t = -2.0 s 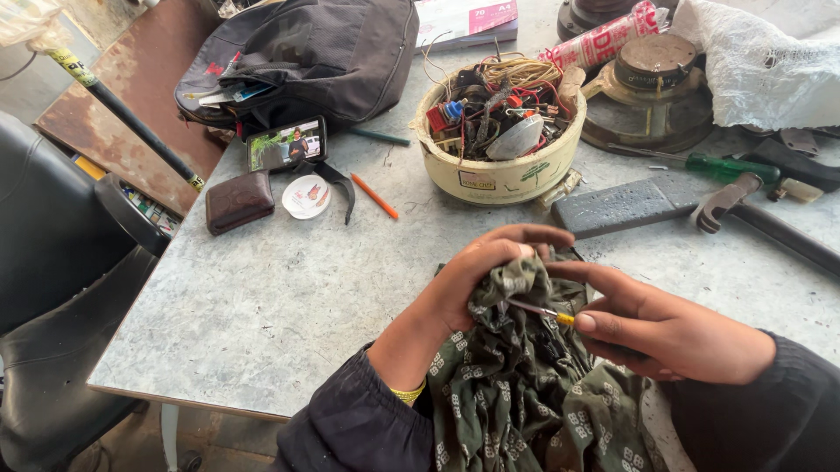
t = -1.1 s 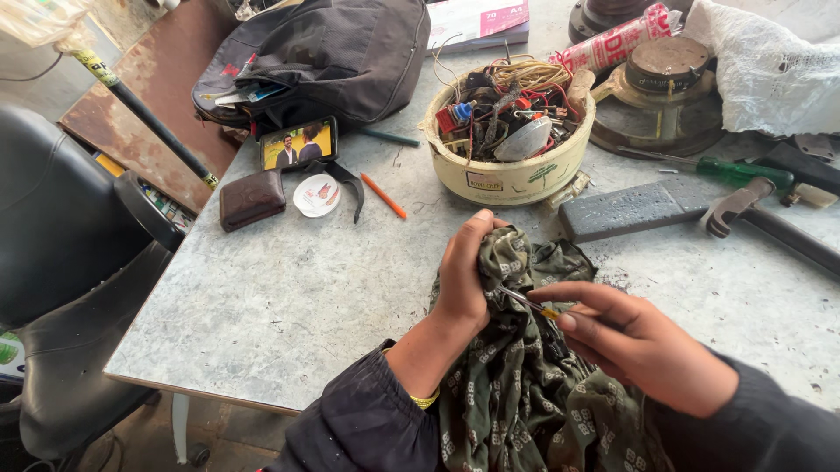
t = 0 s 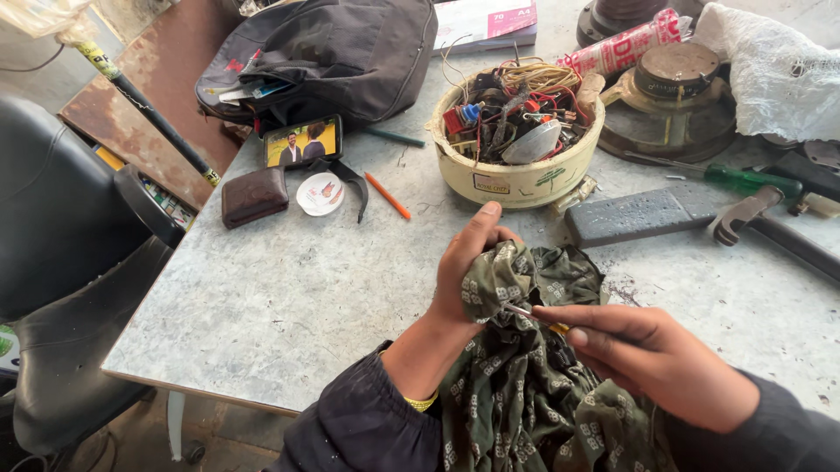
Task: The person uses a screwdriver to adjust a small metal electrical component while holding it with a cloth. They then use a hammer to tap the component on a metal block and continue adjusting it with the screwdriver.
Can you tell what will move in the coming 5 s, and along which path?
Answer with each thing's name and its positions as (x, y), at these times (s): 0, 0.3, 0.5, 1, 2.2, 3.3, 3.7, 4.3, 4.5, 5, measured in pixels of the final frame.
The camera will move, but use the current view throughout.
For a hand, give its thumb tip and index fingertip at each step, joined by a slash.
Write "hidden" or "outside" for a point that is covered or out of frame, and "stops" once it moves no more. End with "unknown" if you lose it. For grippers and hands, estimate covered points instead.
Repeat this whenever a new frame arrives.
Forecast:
green patterned cloth: (528, 364) (523, 362) (536, 352) (512, 327) (527, 314) (527, 325) stops
green screwdriver with yellow collar: (559, 326) (547, 336) (563, 310) (538, 298) (575, 274) (540, 353) (561, 323) (559, 329) (567, 319) (551, 337)
small metal electrical component: hidden hidden hidden hidden (477, 276) (503, 283) (496, 291) (499, 297) (504, 297) (507, 301)
left hand: (486, 207)/(514, 247) (492, 192)/(525, 247) (526, 242)/(553, 209) (463, 185)/(511, 191) (470, 223)/(508, 212) (477, 233)/(514, 248) (470, 237)/(513, 261) (478, 246)/(515, 268) (481, 247)/(518, 267) (488, 255)/(521, 281)
right hand: (573, 336)/(542, 316) (558, 349)/(524, 319) (578, 317)/(543, 288) (568, 347)/(534, 284) (597, 320)/(575, 265) (582, 402)/(527, 343) (580, 360)/(541, 304) (596, 378)/(541, 311) (600, 369)/(551, 303) (590, 378)/(525, 327)

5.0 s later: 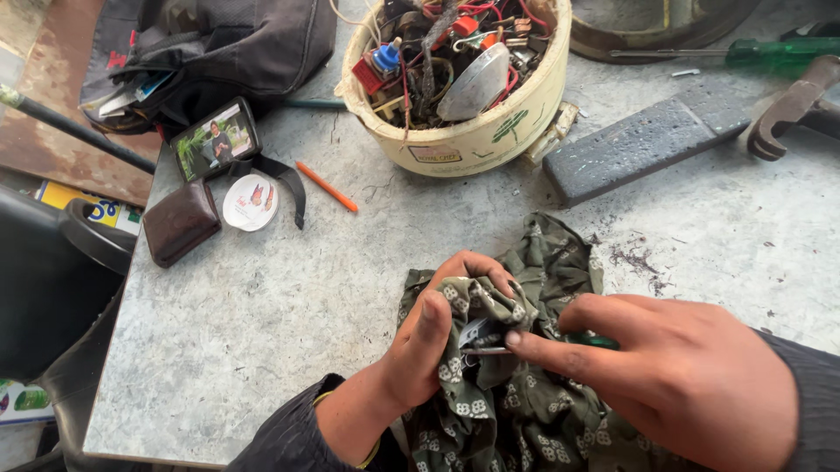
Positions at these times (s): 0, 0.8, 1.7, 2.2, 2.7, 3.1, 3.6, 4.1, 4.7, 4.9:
green patterned cloth: (512, 380) (500, 375) (477, 388) (476, 391) (479, 392) (489, 389) (489, 393) (492, 394) (490, 398) (483, 389)
green screwdriver with yellow collar: (558, 344) (581, 340) (582, 297) (570, 315) (579, 324) (575, 333) (575, 330) (581, 339) (569, 332) (558, 329)
small metal electrical component: (475, 338) (457, 351) (434, 342) (435, 328) (445, 332) (456, 350) hidden hidden (469, 348) (472, 322)
left hand: (428, 292)/(500, 289) (406, 335)/(496, 293) (376, 274)/(469, 276) (382, 259)/(462, 265) (408, 284)/(477, 276) (423, 311)/(496, 286) (446, 362)/(503, 291) (483, 332)/(520, 311) (494, 285)/(522, 323) (478, 259)/(505, 289)
right hand: (617, 388)/(519, 342) (605, 381)/(542, 332) (615, 338)/(557, 278) (604, 352)/(541, 298) (610, 355)/(545, 306) (598, 366)/(535, 321) (604, 367)/(544, 327) (635, 380)/(557, 334) (620, 361)/(538, 328) (585, 358)/(531, 323)

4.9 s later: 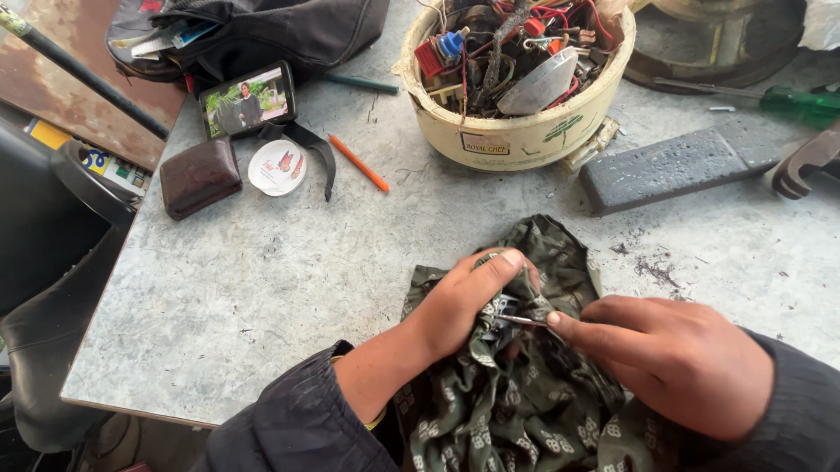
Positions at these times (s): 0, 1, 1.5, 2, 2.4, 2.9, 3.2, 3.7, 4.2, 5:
green patterned cloth: (512, 374) (517, 370) (497, 349) (564, 373) stops
green screwdriver with yellow collar: (577, 330) (612, 289) stops
small metal electrical component: (500, 312) (583, 259) (631, 228) (692, 149) (692, 149) (666, 147) (664, 143) (668, 148) (683, 145) (680, 150)
claw hammer with black handle: (811, 160) (811, 160) (811, 160) (811, 160) outside outside hidden outside outside outside
left hand: (514, 253)/(534, 285) (530, 277)/(548, 212) (471, 223)/(482, 178) (528, 235)/(503, 170) (714, 208)/(706, 108) (681, 178)/(665, 119) (677, 180)/(661, 106) (675, 183)/(680, 103) (689, 181)/(685, 113) (679, 185)/(674, 127)
right hand: (600, 360)/(555, 321) (571, 366)/(567, 279) (659, 272)/(680, 213) (735, 186)/(744, 126) outside outside outside outside (824, 161)/outside outside

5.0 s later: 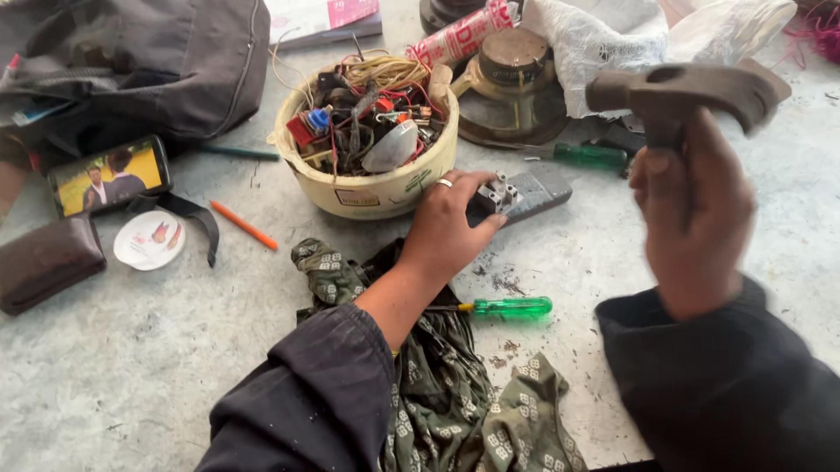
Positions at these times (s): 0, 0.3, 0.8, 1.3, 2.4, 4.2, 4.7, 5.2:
small metal electrical component: (496, 195) (494, 195) (498, 192) (499, 181) (521, 194) (507, 200) (502, 201) (486, 205)
claw hammer with black handle: (669, 125) (617, 134) (609, 154) (609, 179) (621, 196) (620, 177) (590, 161) (537, 184)
left hand: (500, 220)/(488, 179) (502, 215)/(487, 169) (510, 209)/(489, 178) (471, 169)/(496, 155) (525, 208)/(519, 185) (511, 225)/(490, 183) (505, 227)/(482, 179) (503, 225)/(473, 158)
right hand: (655, 152)/(658, 117) (624, 156)/(603, 130) (601, 176)/(611, 147) (603, 195)/(617, 177) (537, 226)/(553, 213) (626, 197)/(632, 175) (593, 188)/(591, 148) (560, 225)/(554, 176)

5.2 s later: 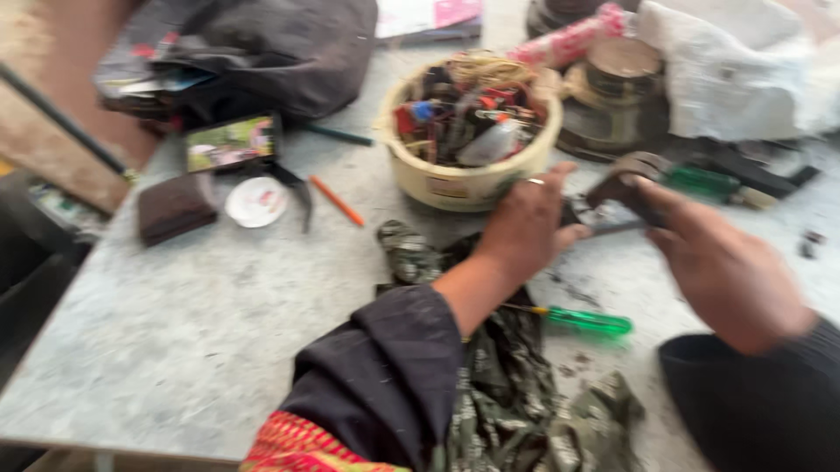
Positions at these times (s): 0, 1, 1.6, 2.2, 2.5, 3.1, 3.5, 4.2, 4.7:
small metal electrical component: (575, 211) (600, 203) (612, 171) (586, 183) (578, 195) (568, 207) (577, 198) (582, 195) (576, 202)
claw hammer with black handle: (637, 197) (717, 166) (728, 165) (707, 172) (703, 177) (692, 191) (682, 182) (683, 166) (671, 175)
left hand: (590, 233)/(570, 162) (600, 235)/(584, 187) (601, 201)/(597, 167) (570, 174)/(573, 182) (562, 165)/(571, 190) (566, 173)/(577, 171) (586, 215)/(575, 166) (588, 220)/(570, 177) (578, 221)/(568, 180)
right hand: (656, 241)/(658, 190) (708, 211)/(712, 160) (722, 202)/(736, 151) (701, 204)/(726, 155) (706, 205)/(716, 166) (695, 214)/(702, 178) (681, 208)/(692, 164) (675, 212)/(680, 172) (670, 214)/(680, 175)

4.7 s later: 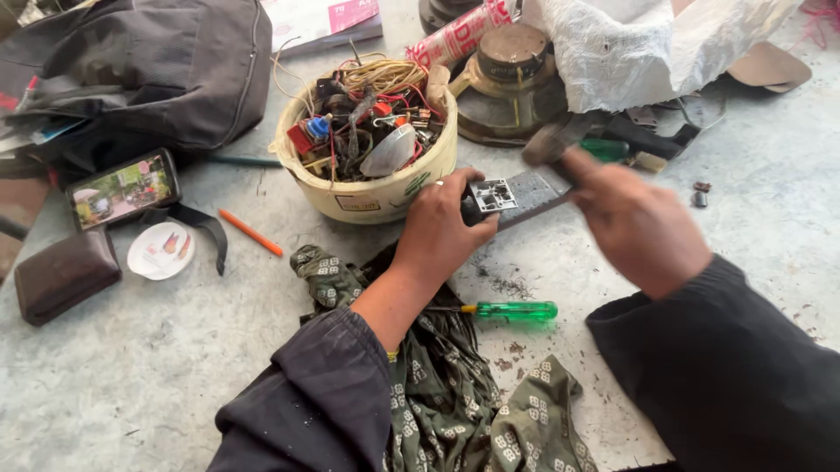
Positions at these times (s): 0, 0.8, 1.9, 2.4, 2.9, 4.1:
claw hammer with black handle: (567, 160) (587, 163) (572, 159) (546, 173) (682, 99) (578, 206)
left hand: (496, 216)/(479, 176) (502, 224)/(488, 185) (481, 229)/(484, 179) (494, 227)/(481, 185) (492, 225)/(478, 182) (472, 174)/(492, 166)
right hand: (573, 197)/(575, 158) (592, 187)/(589, 137) (571, 209)/(573, 157) (574, 203)/(559, 148) (603, 160)/(603, 117) (555, 244)/(551, 210)

